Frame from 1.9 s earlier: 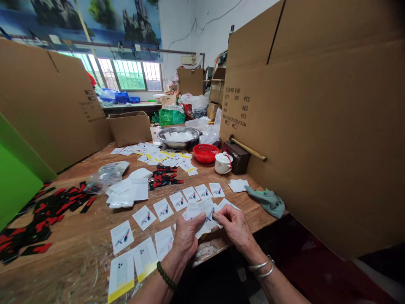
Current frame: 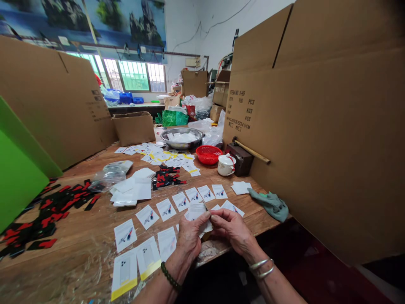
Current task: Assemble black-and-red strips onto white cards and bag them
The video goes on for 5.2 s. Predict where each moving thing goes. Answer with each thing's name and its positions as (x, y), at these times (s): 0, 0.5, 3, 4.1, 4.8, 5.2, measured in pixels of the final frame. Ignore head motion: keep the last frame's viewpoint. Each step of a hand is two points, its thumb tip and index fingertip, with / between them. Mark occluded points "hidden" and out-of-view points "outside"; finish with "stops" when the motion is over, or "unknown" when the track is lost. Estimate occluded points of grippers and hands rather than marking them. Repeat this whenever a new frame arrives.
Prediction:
black-and-red strip: hidden hidden hidden hidden (186, 171) (217, 185)
right hand: (212, 216)/(211, 217) (212, 211)/(212, 219) (247, 207)/(241, 201) (177, 186)/(170, 179) (183, 171)/(187, 170) (215, 184)/(219, 183)

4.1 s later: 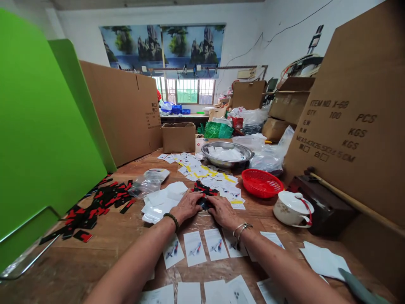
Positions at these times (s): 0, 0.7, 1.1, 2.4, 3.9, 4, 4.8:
black-and-red strip: hidden (229, 195) (274, 232) (277, 240) stops
black-and-red strip: hidden hidden hidden (295, 247) hidden hidden (328, 289)
black-and-red strip: hidden hidden hidden hidden (285, 283) (288, 286) (281, 291)
left hand: (199, 208)/(204, 200) (197, 193)/(203, 192) (195, 182)/(195, 179) (262, 253)/(258, 247) outside/(289, 286) outside/(293, 289) (264, 265)/(257, 255)
right hand: (213, 211)/(205, 199) (225, 195)/(230, 196) (273, 230)/(280, 232) (310, 249)/(314, 250) (320, 297)/outside (310, 293)/(303, 300) (294, 299)/outside

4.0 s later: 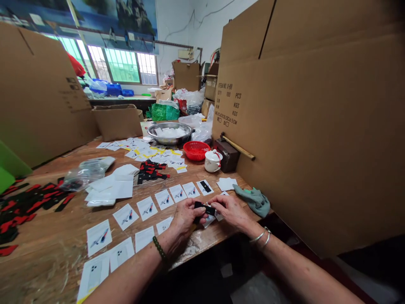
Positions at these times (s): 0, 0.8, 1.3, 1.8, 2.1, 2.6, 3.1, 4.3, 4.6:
black-and-red strip: (206, 208) (205, 214) (204, 218) stops
black-and-red strip: hidden (185, 209) (193, 196) (193, 197) stops
black-and-red strip: hidden hidden hidden hidden hidden (172, 176) (180, 201) stops
black-and-red strip: hidden hidden hidden hidden hidden hidden (158, 192) (166, 207) (166, 207)
black-and-red strip: hidden hidden hidden hidden hidden hidden hidden (164, 178) (154, 199)
left hand: (208, 210)/(203, 205) (189, 200)/(186, 197) (171, 194)/(173, 191) (149, 184)/(152, 179) (153, 181)/(155, 180) (149, 174)/(153, 173) (158, 189)/(156, 189) (145, 179)/(149, 180) (137, 184)/(139, 185)
right hand: (212, 204)/(210, 209) (208, 212)/(208, 217) (192, 195)/(191, 197) (169, 182)/(168, 183) (163, 181)/(164, 179) (174, 174)/(174, 175) (164, 190)/(162, 189) (168, 178)/(166, 179) (153, 199)/(156, 201)

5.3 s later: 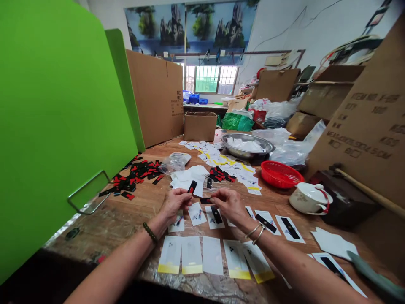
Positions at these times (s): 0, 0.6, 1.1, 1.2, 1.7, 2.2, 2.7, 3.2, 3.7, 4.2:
black-and-red strip: (206, 201) (202, 205) (198, 208) stops
black-and-red strip: (192, 188) (185, 210) (178, 215) (176, 216) hidden hidden hidden (178, 209) stops
black-and-red strip: hidden hidden hidden hidden hidden (227, 178) (225, 178) (238, 184) hidden hidden
black-and-red strip: hidden hidden hidden hidden hidden hidden hidden hidden (231, 208) (234, 243)
left hand: (195, 196)/(192, 196) (184, 218)/(185, 218) (171, 221)/(175, 211) (170, 220)/(175, 210) (195, 193)/(201, 194) (211, 182)/(214, 182) (214, 183)/(217, 178) (237, 187)/(234, 185) (241, 215)/(230, 208) (253, 244)/(240, 229)
right hand: (211, 198)/(210, 200) (188, 205)/(188, 203) (181, 210)/(178, 212) (178, 222)/(176, 225) (225, 182)/(221, 179) (227, 183)/(225, 177) (225, 181)/(226, 182) (238, 188)/(239, 190) (267, 237)/(258, 234) (249, 232)/(246, 234)

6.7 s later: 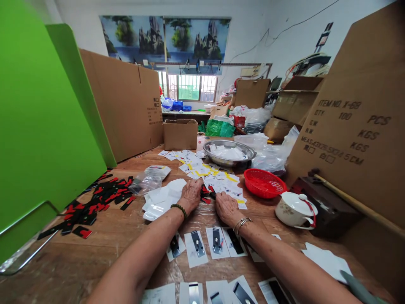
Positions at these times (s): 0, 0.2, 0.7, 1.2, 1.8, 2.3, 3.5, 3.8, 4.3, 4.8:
black-and-red strip: hidden hidden (190, 197) (161, 235) (162, 245) hidden outside outside outside outside
black-and-red strip: hidden hidden (184, 191) (150, 227) (152, 238) hidden (127, 295) (112, 292) (120, 299) outside
black-and-red strip: hidden (215, 196) (210, 211) (187, 245) (208, 206) (218, 188) hidden hidden hidden hidden
white card with yellow edge: hidden hidden hidden (178, 259) (201, 212) (212, 191) hidden hidden hidden hidden
left hand: (198, 191)/(202, 187) (193, 187)/(196, 185) (186, 198)/(181, 193) (144, 250)/(138, 241) (141, 266)/(134, 258) unknown
right hand: (219, 201)/(216, 199) (220, 196)/(217, 198) (214, 215)/(215, 213) (191, 254)/(194, 245) unknown

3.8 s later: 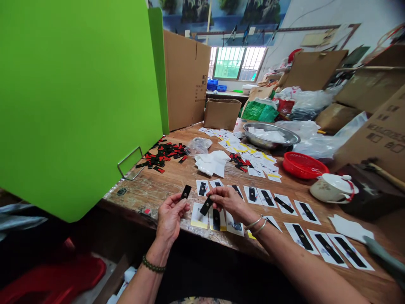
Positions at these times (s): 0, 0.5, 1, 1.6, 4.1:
black-and-red strip: (207, 205) (214, 217) (214, 217) (214, 217) hidden
black-and-red strip: (185, 193) (190, 197) (198, 213) (198, 213) hidden
left hand: (190, 200)/(184, 196) (194, 203)/(189, 200) (204, 187)/(206, 185) (220, 190)/(223, 187) (295, 136)/(298, 138)
right hand: (206, 198)/(206, 198) (201, 200)/(198, 202) (232, 190)/(234, 191) (257, 172)/(256, 167) (300, 140)/(310, 138)

